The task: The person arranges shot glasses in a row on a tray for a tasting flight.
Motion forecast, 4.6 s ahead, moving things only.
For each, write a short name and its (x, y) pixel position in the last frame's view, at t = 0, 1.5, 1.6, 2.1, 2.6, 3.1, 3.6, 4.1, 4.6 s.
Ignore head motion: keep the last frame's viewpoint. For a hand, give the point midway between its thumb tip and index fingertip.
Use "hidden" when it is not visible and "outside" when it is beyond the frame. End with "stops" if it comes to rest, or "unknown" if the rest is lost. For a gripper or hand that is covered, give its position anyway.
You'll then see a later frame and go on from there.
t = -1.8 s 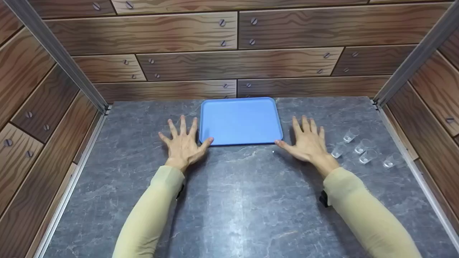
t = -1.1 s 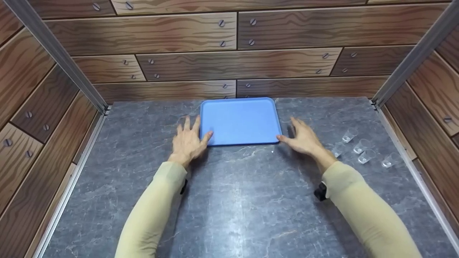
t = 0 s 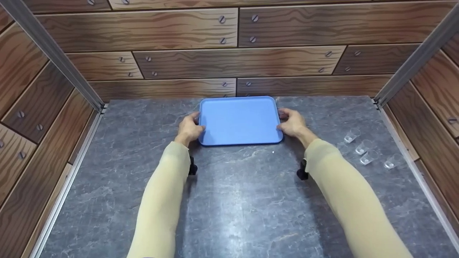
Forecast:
blue plastic tray: (240, 120) (239, 133) (240, 136) (244, 150) stops
left hand: (209, 124) (203, 139) (204, 142) (207, 155) stops
right hand: (284, 122) (284, 138) (286, 141) (290, 152) (290, 154) (294, 154) (326, 147) (339, 150) (341, 151)

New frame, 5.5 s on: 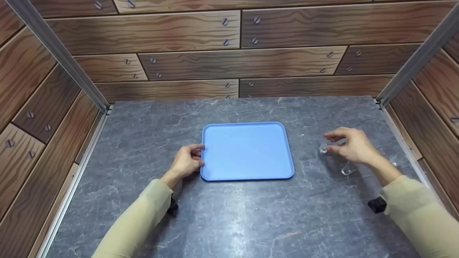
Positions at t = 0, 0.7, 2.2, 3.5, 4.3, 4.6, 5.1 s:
clear shot glass: (326, 146) (290, 140) (218, 137) stops
right hand: (328, 146) (293, 140) (219, 136) (259, 141) (323, 146) (343, 156) (354, 169)

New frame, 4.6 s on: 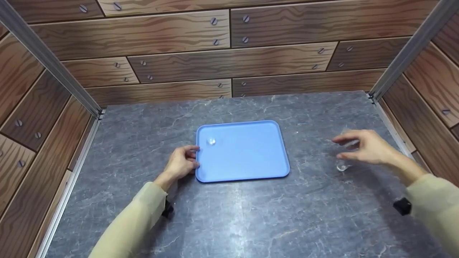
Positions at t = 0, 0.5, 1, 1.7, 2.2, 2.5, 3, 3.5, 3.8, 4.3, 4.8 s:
clear shot glass: (344, 165) (344, 165) (342, 163) (316, 152) (286, 138) (269, 133) (246, 132) (232, 135) (226, 136) (223, 138) (223, 138)
right hand: (337, 152) (348, 165) (346, 164) (319, 154) (289, 139) (272, 133) (249, 131) (235, 134) (231, 136) (227, 137) (236, 140)

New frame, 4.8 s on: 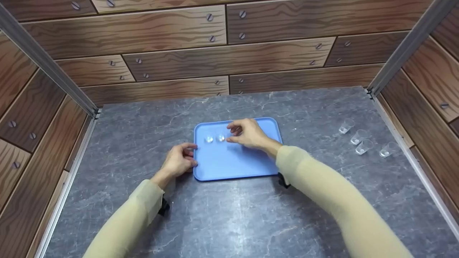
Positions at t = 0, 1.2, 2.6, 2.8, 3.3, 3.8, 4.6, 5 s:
clear shot glass: (346, 127) hidden (346, 127) (346, 127) (340, 124) (316, 123) (266, 131) (246, 131)
right hand: (234, 138) (300, 128) (349, 126) (349, 126) (344, 123) (321, 123) (270, 129) (250, 129)

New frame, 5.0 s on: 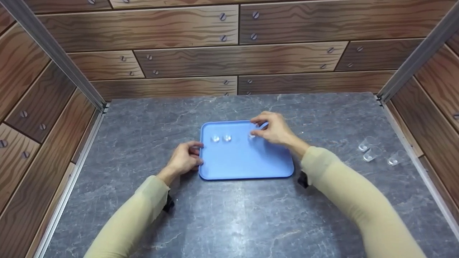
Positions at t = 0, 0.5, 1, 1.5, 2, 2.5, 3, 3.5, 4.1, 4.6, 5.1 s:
clear shot glass: (253, 132) (241, 134) stops
clear shot glass: (395, 159) (395, 159) (395, 159) (395, 159) (395, 159) (395, 159) (395, 159) (395, 159) (396, 158) (399, 155) (392, 135)
right hand: (257, 131) (244, 133) (243, 135) (255, 133) (285, 133) (334, 131) (383, 143) (401, 153) (397, 156) (404, 151) (397, 132)

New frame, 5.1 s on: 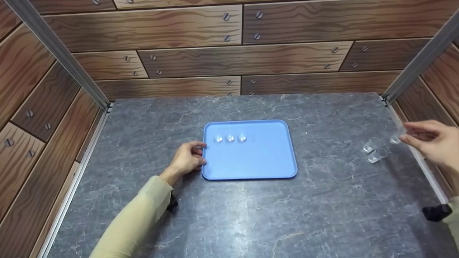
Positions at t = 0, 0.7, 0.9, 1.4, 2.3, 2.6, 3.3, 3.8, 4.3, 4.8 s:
clear shot glass: (398, 136) (320, 121) (304, 123) (268, 131) (254, 134) stops
right hand: (402, 133) (326, 122) (308, 123) (273, 129) (258, 134) (259, 133) (299, 132) (351, 131) (375, 143) (375, 144)

